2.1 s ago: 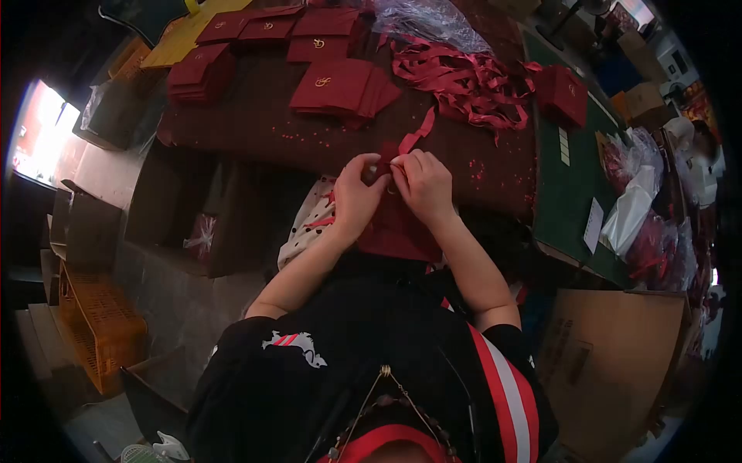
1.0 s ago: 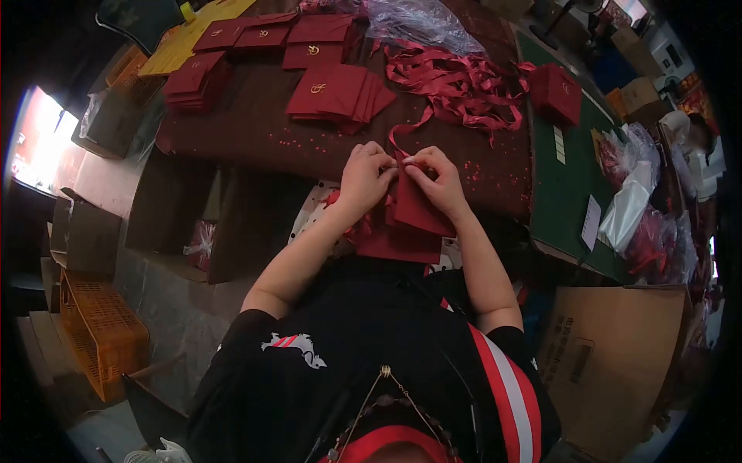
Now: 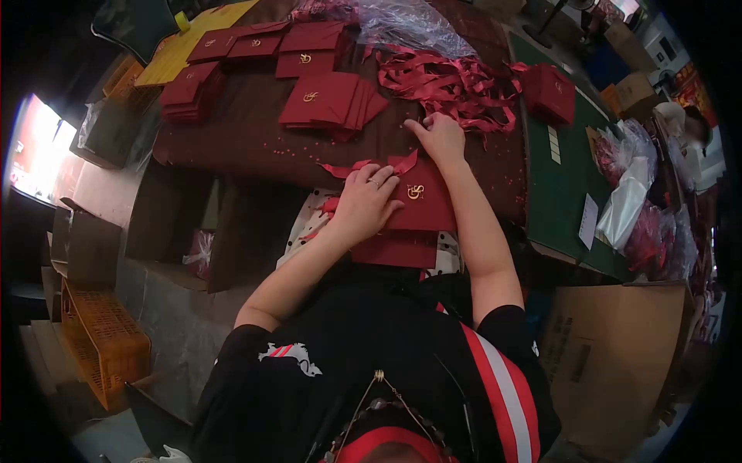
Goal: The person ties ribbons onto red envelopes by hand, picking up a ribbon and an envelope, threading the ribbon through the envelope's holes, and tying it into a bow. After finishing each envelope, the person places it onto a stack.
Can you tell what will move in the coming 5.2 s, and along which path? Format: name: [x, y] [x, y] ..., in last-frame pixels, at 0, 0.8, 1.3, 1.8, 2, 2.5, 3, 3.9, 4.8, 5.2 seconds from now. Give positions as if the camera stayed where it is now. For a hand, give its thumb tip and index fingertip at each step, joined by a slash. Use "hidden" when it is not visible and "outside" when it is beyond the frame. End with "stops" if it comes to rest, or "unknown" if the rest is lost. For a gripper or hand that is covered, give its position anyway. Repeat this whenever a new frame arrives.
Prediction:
red envelope with gold logo: [420, 194] [410, 164] [413, 161] [414, 162] [411, 163] [414, 161] [414, 165] [405, 206] [394, 242] [394, 242]
red envelope with gold logo: [319, 98] [319, 98] [319, 98] [319, 98] [319, 98] [319, 98] [319, 98] [319, 98] [329, 107] [391, 174]
red satin ribbon: [394, 163] [369, 139] [371, 137] [372, 139] [368, 139] [368, 145] [368, 147] [338, 157] [344, 224] hidden
red satin ribbon: hidden hidden hidden hidden hidden hidden hidden hidden [426, 138] [403, 130]
left hand: [399, 203]/[396, 179] [389, 186]/[373, 169] [385, 185]/[372, 163] [382, 187]/[379, 166] [381, 188]/[380, 167] [381, 189]/[378, 169] [372, 180]/[376, 168] [390, 204]/[396, 176] [373, 156]/[354, 125] [411, 203]/[407, 183]
right hand: [414, 123]/[429, 123] [401, 165]/[399, 157] [397, 173]/[399, 169] [392, 182]/[395, 176] [390, 180]/[394, 175] [388, 184]/[392, 177] [389, 185]/[395, 178] [449, 158]/[448, 149] [433, 164]/[437, 158] [413, 160]/[415, 152]

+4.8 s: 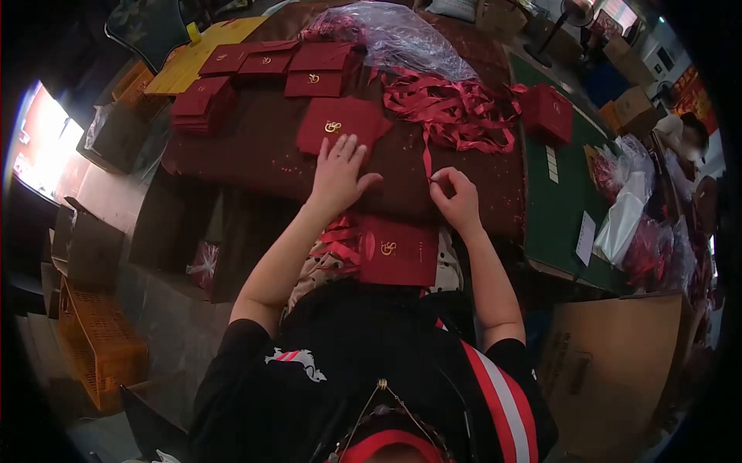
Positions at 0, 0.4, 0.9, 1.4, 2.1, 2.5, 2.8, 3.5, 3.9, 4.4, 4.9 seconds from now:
red envelope with gold logo: [336, 127] [394, 194] [398, 195] [397, 194] [398, 195] [395, 200] [394, 201] [400, 217] [405, 213] [396, 205] [411, 204]
red satin ribbon: [428, 160] [407, 152] [408, 150] [406, 151] [407, 152] [412, 152] [413, 153] [414, 153] [409, 148] [404, 175] [358, 176]
left hand: [377, 176]/[360, 146] [413, 222]/[409, 202] [388, 189]/[379, 163] [390, 191]/[387, 179] [388, 192]/[377, 165] [381, 191]/[371, 173] [383, 200]/[377, 174] [386, 208]/[386, 181] [386, 195]/[388, 181] [355, 180]/[356, 180] [391, 216]/[391, 196]
right hand: [434, 184]/[438, 179] [415, 180]/[417, 173] [405, 182]/[409, 177] [405, 182]/[410, 178] [407, 182]/[411, 177] [404, 180]/[406, 174] [398, 187]/[402, 183] [390, 192]/[399, 189] [399, 190]/[405, 185] [395, 192]/[404, 178] [420, 146]/[428, 147]

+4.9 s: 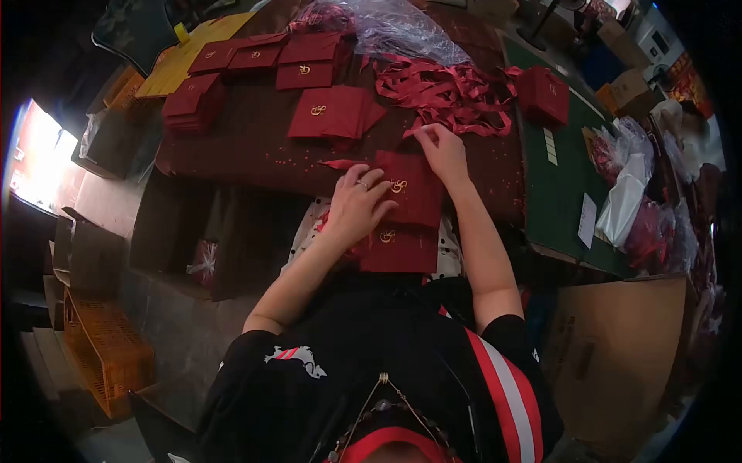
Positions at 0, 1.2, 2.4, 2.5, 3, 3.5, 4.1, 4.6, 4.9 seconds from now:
red envelope with gold logo: [408, 190] [402, 169] [406, 172] [406, 172] [406, 172] [405, 172] [401, 171] [400, 171] [391, 178]
red satin ribbon: [354, 164] [364, 145] [365, 150] [365, 150] [364, 150] [360, 151] [354, 154] [368, 156] [372, 162]
left hand: [389, 203]/[387, 183] [379, 192]/[363, 170] [367, 188]/[361, 176] [370, 187]/[364, 173] [366, 185]/[367, 176] [364, 183]/[363, 175] [360, 187]/[363, 178] [360, 179]/[363, 173] [355, 192]/[355, 188]
right hand: [415, 131]/[423, 131] [394, 177]/[388, 165] [383, 186]/[384, 179] [384, 183]/[385, 178] [381, 184]/[382, 178] [377, 187]/[378, 180] [371, 182]/[376, 177] [377, 184]/[391, 168] [386, 172]/[399, 164]

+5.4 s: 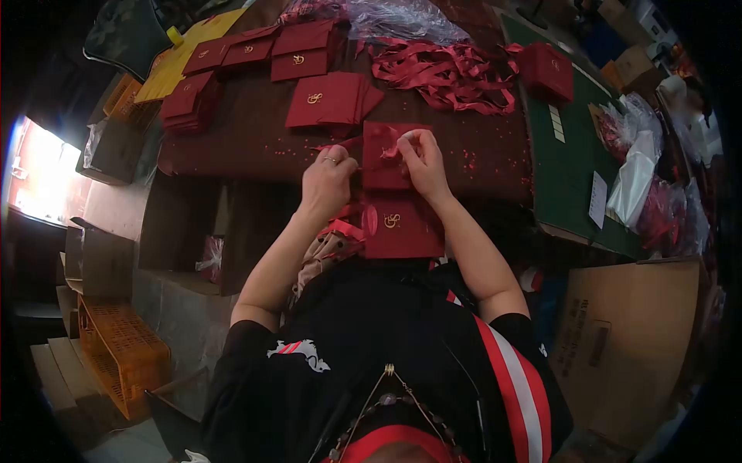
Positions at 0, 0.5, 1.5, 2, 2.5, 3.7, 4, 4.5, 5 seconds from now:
red envelope with gold logo: [395, 156] [399, 161] [401, 231] stops
red envelope with gold logo: [323, 100] [323, 100] [320, 99] [386, 154] [393, 166] [402, 170] stops
red satin ribbon: [383, 146] [354, 141] [351, 220] hidden hidden hidden hidden hidden hidden
red satin ribbon: hidden hidden [442, 97] [448, 118] [451, 130] [455, 143] stops
left hand: [350, 169]/[353, 164] [337, 173]/[334, 146] [363, 141]/[340, 105] [414, 207]/[410, 173] [381, 157]/[367, 140] [380, 168]/[373, 145] [378, 167]/[369, 144] [379, 173]/[370, 147] [379, 174]/[368, 147]
right hand: [399, 141]/[402, 142] [401, 143]/[401, 148] [445, 105]/[444, 97] [411, 135]/[406, 123] [397, 145]/[399, 139] [384, 161]/[386, 154] stops

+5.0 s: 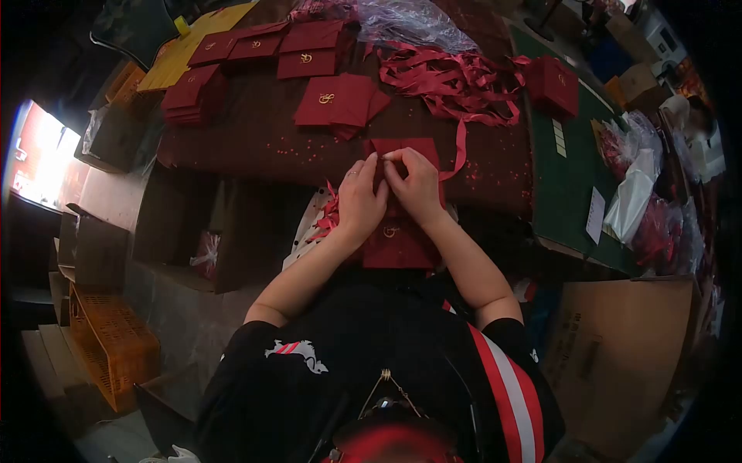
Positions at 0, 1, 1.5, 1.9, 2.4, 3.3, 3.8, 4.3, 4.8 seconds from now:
red envelope with gold logo: [402, 177] [410, 176] [423, 175] [423, 174] [420, 173] [424, 160] [429, 159] [422, 166] [422, 171]
red satin ribbon: [460, 160] [405, 158] [412, 157] [422, 159] [422, 155] [382, 141] [381, 140] [377, 147] [362, 185]
left hand: [381, 180]/[372, 153] [366, 153]/[364, 149] [398, 190]/[393, 161] [392, 185]/[393, 161] [394, 186]/[393, 162] [393, 191]/[384, 173] [385, 192]/[391, 169] [383, 179]/[387, 169] [322, 192]/[321, 190]
right hand: [388, 163]/[392, 159] [404, 173]/[411, 150] [449, 145]/[454, 132] [466, 191]/[453, 188] [462, 161]/[459, 156] [406, 182]/[408, 178] [397, 185]/[402, 181] [398, 185]/[403, 175] [416, 168]/[425, 153]

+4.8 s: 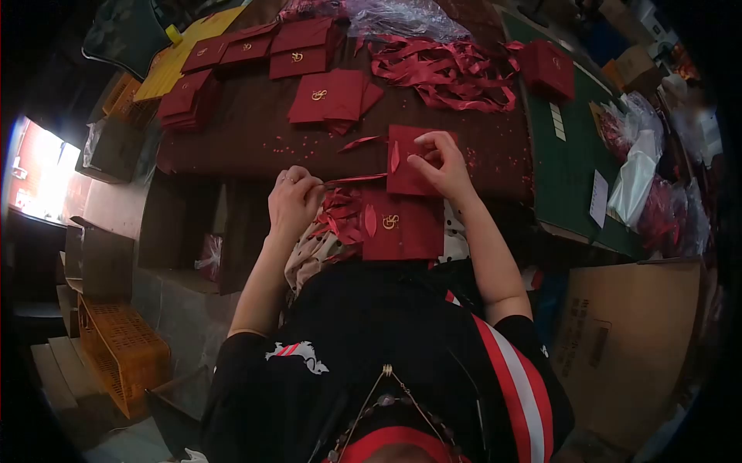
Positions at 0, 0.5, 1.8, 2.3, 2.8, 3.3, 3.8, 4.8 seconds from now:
red envelope with gold logo: [419, 161] [426, 157] [400, 235] stops
red envelope with gold logo: [327, 97] [327, 97] [398, 170] [394, 171] [390, 177] [390, 177] [393, 178] [396, 180]
red satin ribbon: [359, 178] [366, 142] hidden hidden hidden hidden hidden hidden
red satin ribbon: hidden hidden [447, 93] [437, 88] [459, 144] stops
left hand: [319, 187]/[318, 185] [386, 182]/[401, 170] [391, 182]/[363, 151] [376, 179]/[352, 152] [374, 178]/[355, 155] stops
right hand: [411, 158]/[420, 143] [458, 120]/[462, 103] [443, 90]/[444, 83] [434, 85]/[438, 82] [381, 152]/[385, 147] [379, 159]/[382, 154] stops

